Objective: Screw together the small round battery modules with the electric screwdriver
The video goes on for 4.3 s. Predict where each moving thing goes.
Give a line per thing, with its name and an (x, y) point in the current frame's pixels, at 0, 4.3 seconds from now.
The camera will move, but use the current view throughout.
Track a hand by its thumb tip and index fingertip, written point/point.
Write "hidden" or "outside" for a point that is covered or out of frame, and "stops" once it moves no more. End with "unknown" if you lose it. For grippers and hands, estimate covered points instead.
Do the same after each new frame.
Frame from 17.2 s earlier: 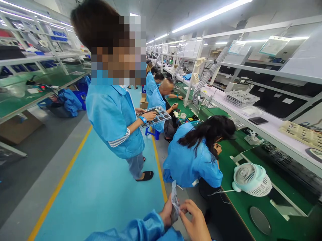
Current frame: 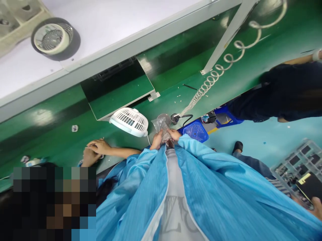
left hand: (162, 129)/(165, 133) (93, 152)/(96, 149)
right hand: (167, 128)/(167, 135) (168, 127)/(167, 125)

